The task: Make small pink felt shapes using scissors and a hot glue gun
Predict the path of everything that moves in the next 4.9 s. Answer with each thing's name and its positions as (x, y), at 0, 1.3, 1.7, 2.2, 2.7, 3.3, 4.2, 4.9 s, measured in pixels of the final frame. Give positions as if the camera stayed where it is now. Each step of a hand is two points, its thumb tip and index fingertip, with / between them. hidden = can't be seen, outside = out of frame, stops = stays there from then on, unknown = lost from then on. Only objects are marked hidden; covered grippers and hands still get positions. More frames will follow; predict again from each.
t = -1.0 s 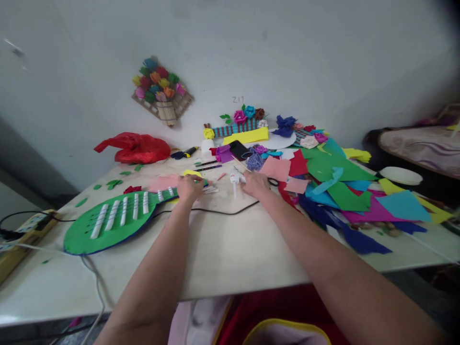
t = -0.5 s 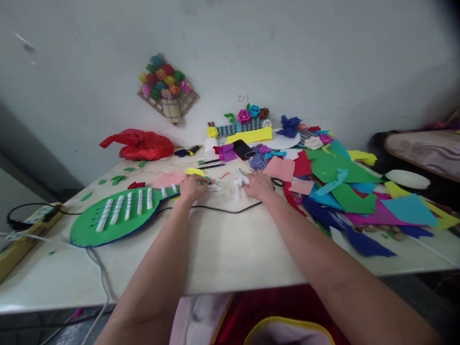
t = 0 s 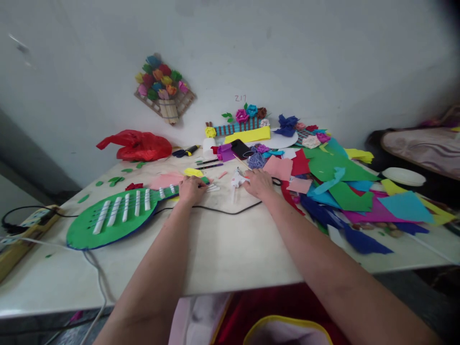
left hand: (207, 187)/(206, 187) (230, 179)/(226, 173) (228, 175)/(226, 177) (225, 172)/(224, 176) (224, 172)/(223, 175) (225, 172)/(220, 177) (222, 172)/(224, 172) (223, 173)/(224, 172)
right hand: (246, 181)/(246, 175) (230, 178)/(232, 181) (228, 177)/(229, 181) (228, 177)/(229, 182) (226, 178)/(228, 185) (226, 178)/(227, 185) (229, 174)/(227, 181) (231, 171)/(228, 182)

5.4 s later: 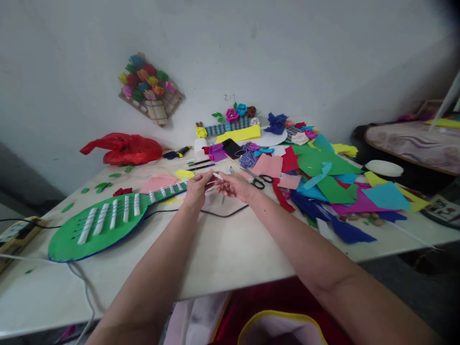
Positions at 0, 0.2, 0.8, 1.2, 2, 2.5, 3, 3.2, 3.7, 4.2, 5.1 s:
small pink felt piece: (289, 180) (289, 180) (289, 180) (289, 180) hidden hidden (249, 171) (243, 174) (239, 173) (235, 176) (234, 179)
small white rolled tube: (217, 175) (216, 175) (216, 173) (218, 173) (254, 175) (277, 184) (233, 171) (225, 176) (224, 175) (226, 178) (214, 172)
left hand: (213, 172)/(214, 175) (214, 172)/(213, 175) (212, 170)/(216, 175) (214, 170)/(218, 173) (258, 167)/(254, 174) (283, 176)/(275, 177) (235, 163)/(230, 168) (226, 169)/(222, 174) (225, 171)/(221, 177) (228, 173)/(224, 179) (218, 169)/(216, 173)
right hand: (219, 172)/(216, 184) (217, 173)/(218, 182) (217, 171)/(217, 181) (219, 170)/(219, 180) (270, 165)/(271, 162) (276, 147)/(276, 152) (256, 153)/(255, 161) (247, 158)/(243, 168) (239, 165)/(238, 164) (238, 156)/(234, 166) (234, 165)/(237, 170)

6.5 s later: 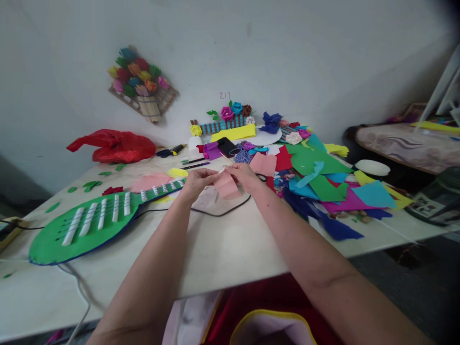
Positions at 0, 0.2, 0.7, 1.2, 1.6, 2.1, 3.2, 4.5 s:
small pink felt piece: (226, 185) (225, 184) (226, 186) (224, 186) (222, 187) (220, 186) (216, 191) (219, 189)
left hand: (222, 176)/(220, 175) (223, 177)/(220, 176) (222, 178)/(216, 168) (220, 174)/(219, 172) (216, 172)/(216, 173) (211, 169)/(212, 172) (213, 177)/(211, 181) (217, 177)/(214, 181)
right hand: (224, 167)/(227, 174) (227, 160)/(226, 172) (222, 170)/(224, 175) (222, 170)/(223, 172) (220, 170)/(222, 172) (219, 170)/(218, 172) (216, 174)/(216, 177) unknown

